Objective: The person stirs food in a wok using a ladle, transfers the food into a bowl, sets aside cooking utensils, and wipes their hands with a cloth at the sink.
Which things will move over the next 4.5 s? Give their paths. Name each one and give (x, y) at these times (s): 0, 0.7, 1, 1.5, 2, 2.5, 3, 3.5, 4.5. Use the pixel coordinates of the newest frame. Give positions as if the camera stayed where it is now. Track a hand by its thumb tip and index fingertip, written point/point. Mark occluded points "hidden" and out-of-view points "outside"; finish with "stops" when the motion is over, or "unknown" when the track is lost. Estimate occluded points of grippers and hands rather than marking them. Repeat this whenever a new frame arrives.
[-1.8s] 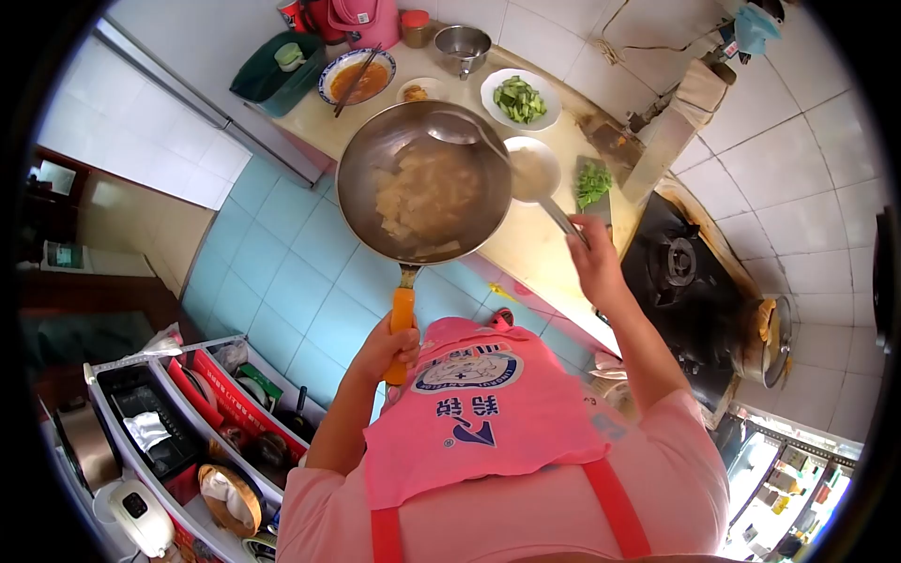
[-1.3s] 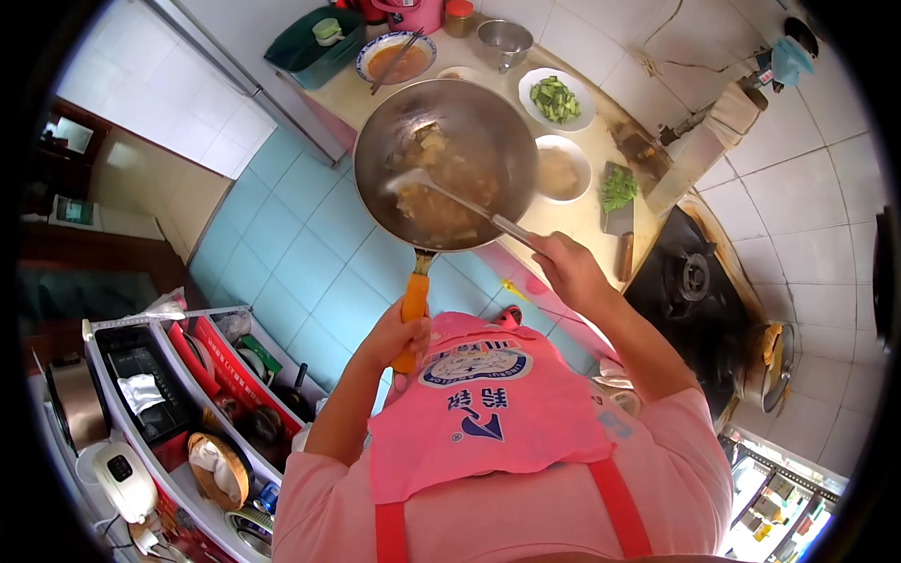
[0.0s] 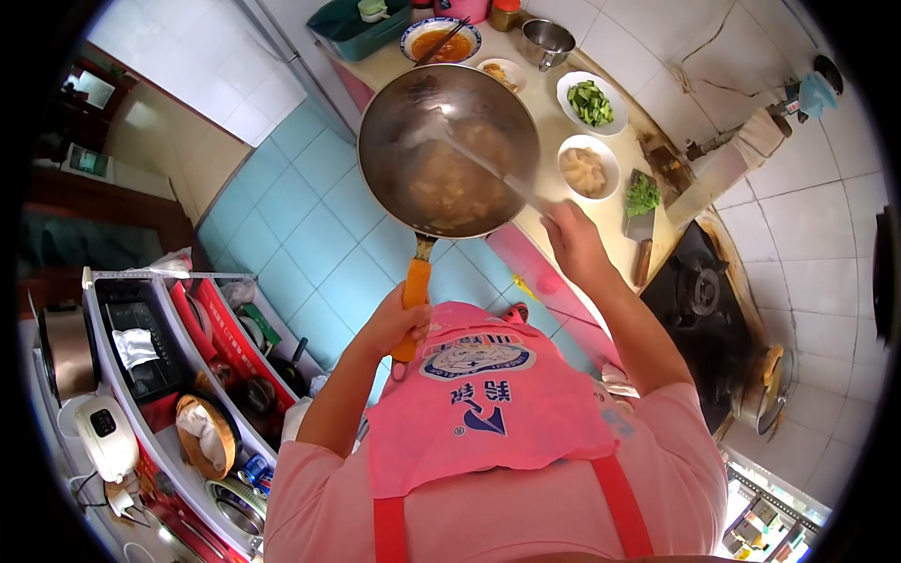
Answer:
steel wok with orange handle: (449, 155) (433, 161) (434, 164) (433, 164) (447, 167) (473, 162) (521, 135) (537, 125) (512, 129)
long steel ladle: (490, 167) (496, 198) (491, 158) (524, 155) (524, 218) (527, 215) (590, 189) (622, 182) (650, 209)
right hand: (549, 222)/(546, 203) (561, 248)/(558, 230) (549, 215)/(549, 197) (579, 213)/(582, 198) (579, 250)/(580, 253) (584, 244)/(587, 252) (640, 224)/(643, 235) (672, 225)/(673, 233) (663, 255)/(669, 248)

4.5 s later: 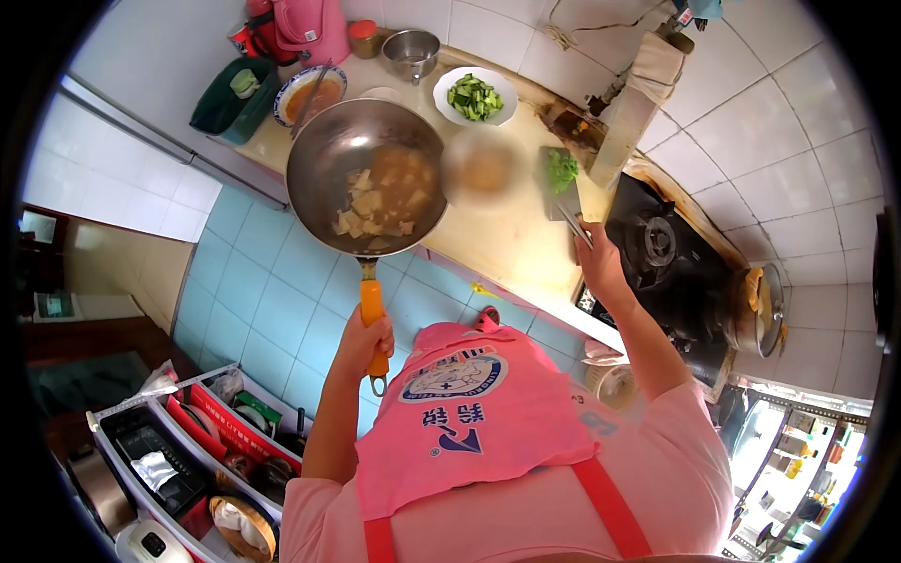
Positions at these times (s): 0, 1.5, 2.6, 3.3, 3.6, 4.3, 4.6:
steel wok with orange handle: (367, 182) (347, 187) (338, 201) (344, 217) (347, 222) (360, 191) (380, 167)
long steel ladle: (550, 197) (417, 242) (424, 224) (441, 217) (436, 247) (453, 213) (485, 191)
left hand: (389, 320)/(384, 314) (373, 340)/(366, 332) (372, 349)/(364, 342) (374, 358)/(368, 350) (377, 357)/(371, 351) (387, 337)/(379, 332) (400, 315)/(392, 310)
right hand: (579, 241)/(585, 230) (518, 272)/(489, 259) (508, 258)/(497, 242) (514, 235)/(512, 223) (499, 247)/(504, 253) (522, 217)/(526, 225) (556, 200)/(556, 213)

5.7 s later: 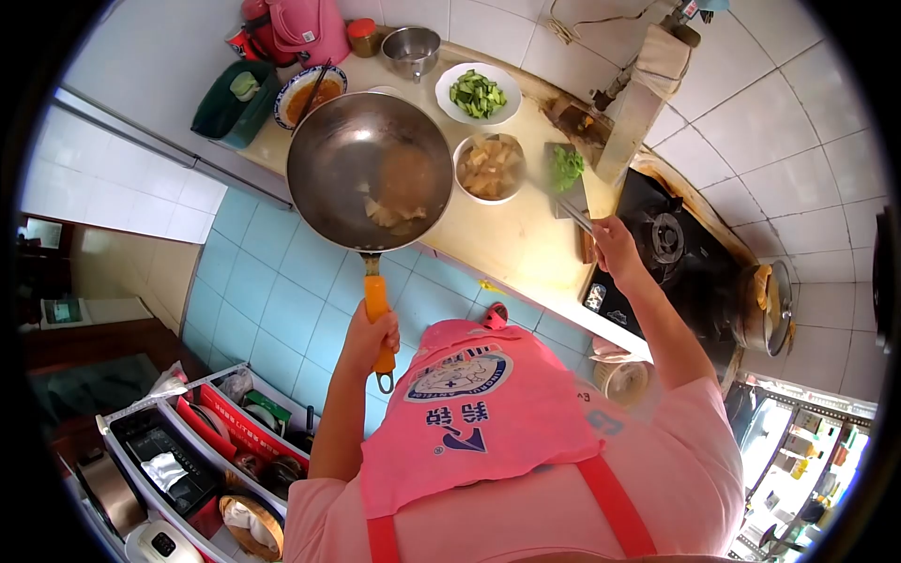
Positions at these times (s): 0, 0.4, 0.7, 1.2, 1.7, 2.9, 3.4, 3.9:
steel wok with orange handle: (370, 176) (367, 181) (366, 184) (368, 185) (377, 183) (372, 184) (366, 197) (361, 218)
long steel ladle: (549, 190) (545, 190) (543, 211) (539, 217) (551, 199) (447, 245) (463, 180) (455, 243)
left hand: (394, 316)/(389, 309) (391, 321)/(385, 315) (391, 324)/(385, 319) (391, 329)/(385, 324) (395, 330)/(389, 323) (392, 340)/(386, 331) (387, 350)/(381, 342) (386, 362)/(378, 354)
right hand: (594, 226)/(591, 230) (587, 240)/(592, 229) (576, 257)/(584, 245) (573, 270)/(583, 261) (578, 262)/(588, 258) (528, 290)/(530, 276) (540, 233)/(543, 219) (520, 249)/(526, 256)

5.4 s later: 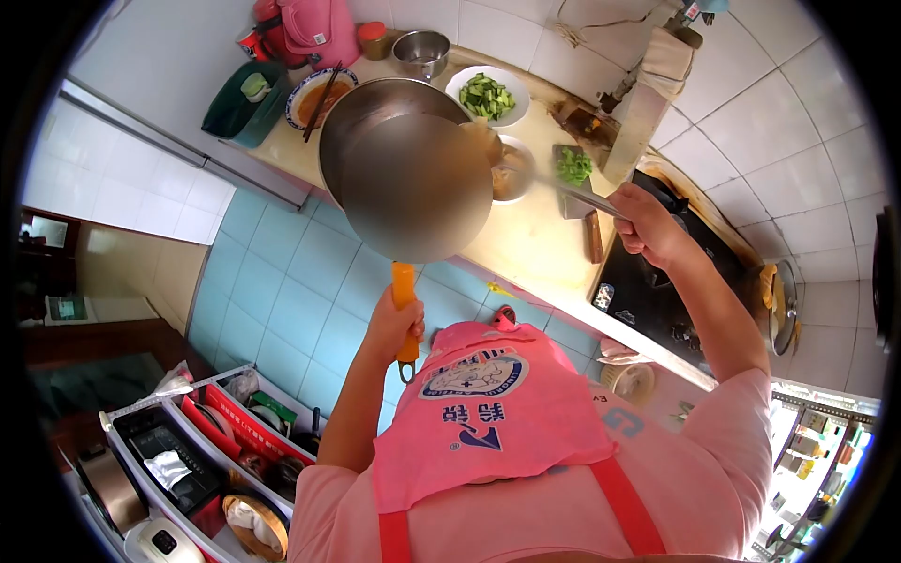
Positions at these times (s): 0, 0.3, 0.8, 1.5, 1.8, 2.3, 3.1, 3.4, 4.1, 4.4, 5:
steel wok with orange handle: (405, 169) (389, 167) (382, 175) (383, 178) (392, 164) (390, 153) (422, 134) (436, 126) (445, 124) (449, 123) (453, 118)
long steel ladle: (546, 180) (571, 183) (565, 179) (561, 163) (519, 197) (482, 212) (490, 211) (483, 204) (483, 206) (497, 205) (517, 206)
left hand: (422, 306)/(415, 299) (413, 307)/(407, 301) (407, 315)/(402, 310) (403, 328)/(396, 320) (408, 322)/(402, 312) (407, 308)/(401, 301) (428, 276)/(422, 268) (436, 268)/(431, 261) (444, 265)/(437, 257) (445, 263)/(438, 256) (448, 259)/(441, 251)
right hand: (612, 197)/(617, 206) (627, 201)/(630, 208) (613, 205)/(619, 204) (613, 247)/(619, 233) (570, 253)/(569, 241) (551, 262)/(555, 245) (555, 258)/(553, 249) (542, 254)/(545, 244) (541, 261)/(544, 252) (549, 260)/(551, 251) (561, 259)/(564, 250)

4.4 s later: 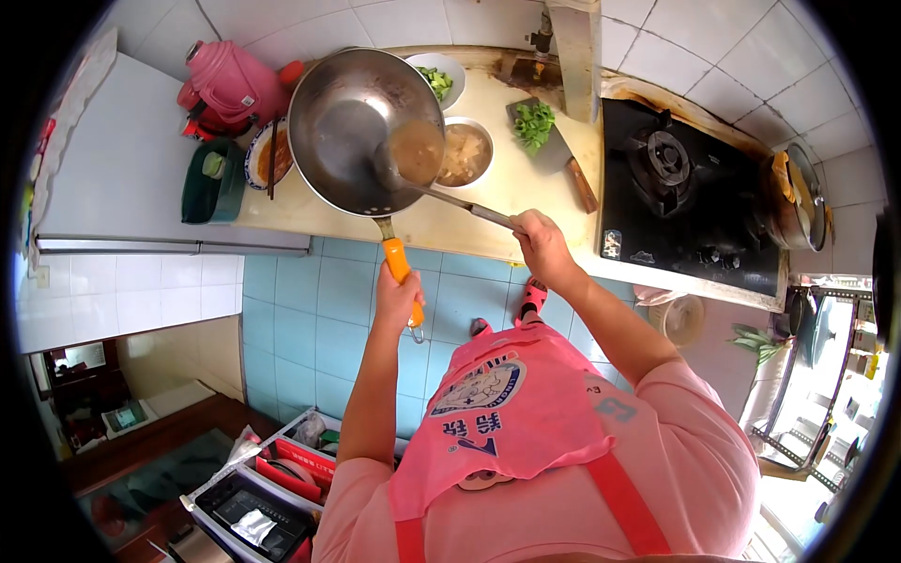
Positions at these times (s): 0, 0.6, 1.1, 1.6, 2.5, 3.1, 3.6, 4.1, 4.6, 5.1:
steel wok with orange handle: (367, 137) (371, 130) (376, 127) (378, 121) (378, 108) (383, 112) (382, 110) (358, 131) (343, 233) (460, 266)
long steel ladle: (443, 197) (464, 190) (478, 184) (492, 179) (525, 160) (526, 164) (527, 166) (491, 168) (432, 256) (481, 284)
left hand: (416, 272)/(408, 268) (419, 266)/(410, 261) (420, 266)/(411, 257) (418, 264)/(406, 252) (407, 263)/(393, 258) (403, 263)/(391, 254) (405, 262)/(392, 251) (413, 276)/(406, 270) (388, 401)/(381, 389) (425, 431)/(420, 418)
right hand: (520, 233)/(518, 223) (534, 227)/(533, 217) (547, 226)/(548, 218) (560, 229)/(563, 220) (579, 240)/(584, 231) (576, 243)/(580, 235) (578, 246)/(582, 237) (565, 238)/(546, 243) (486, 308)/(469, 326) (550, 386)/(550, 386)

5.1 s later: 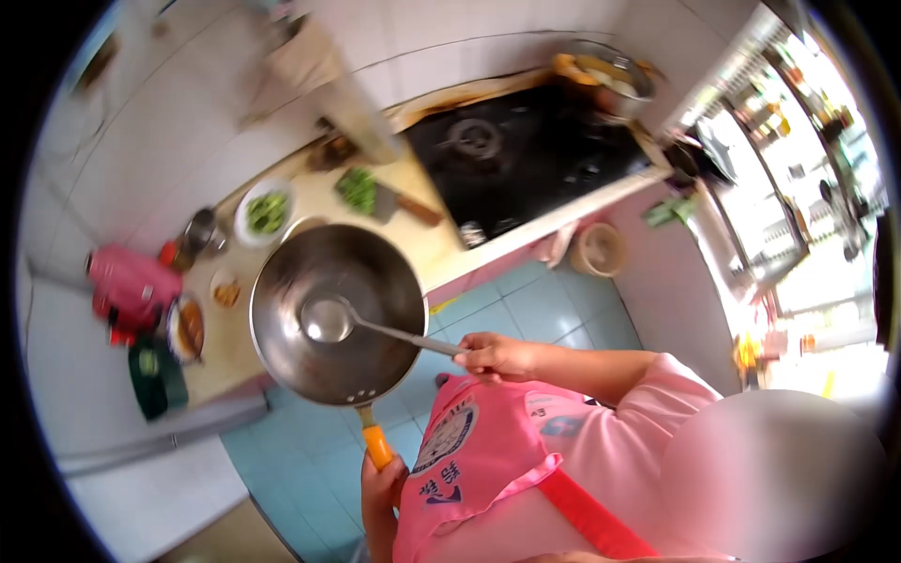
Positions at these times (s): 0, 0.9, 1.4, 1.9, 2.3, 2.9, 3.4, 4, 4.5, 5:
steel wok with orange handle: (339, 318) (720, 263) (760, 334) (770, 410) (774, 418) (796, 353) (797, 242) (786, 219) (776, 224) (774, 221)
long steel ladle: (383, 331) (688, 291) (732, 352) (748, 471) (705, 517) (711, 492) (711, 492) (711, 492) (711, 492) hidden
left hand: (400, 462)/(391, 455) (660, 360)/(654, 350) (712, 332)/(710, 328) (738, 396)/(736, 394) (746, 418)/(744, 415) (763, 372)/(760, 370) (772, 257)/(769, 254) (769, 230)/(767, 228) (762, 240)/(759, 238) (740, 188)/(737, 180)
right hand: (457, 357)/(463, 360) (715, 341)/(708, 350) (734, 384)/(727, 390) (738, 487)/(733, 487) (699, 524)/(695, 530) (714, 506)/(713, 510) (743, 398)/(745, 399) (742, 375)/(743, 378) (737, 385)/(737, 388) (735, 368)/(734, 371)

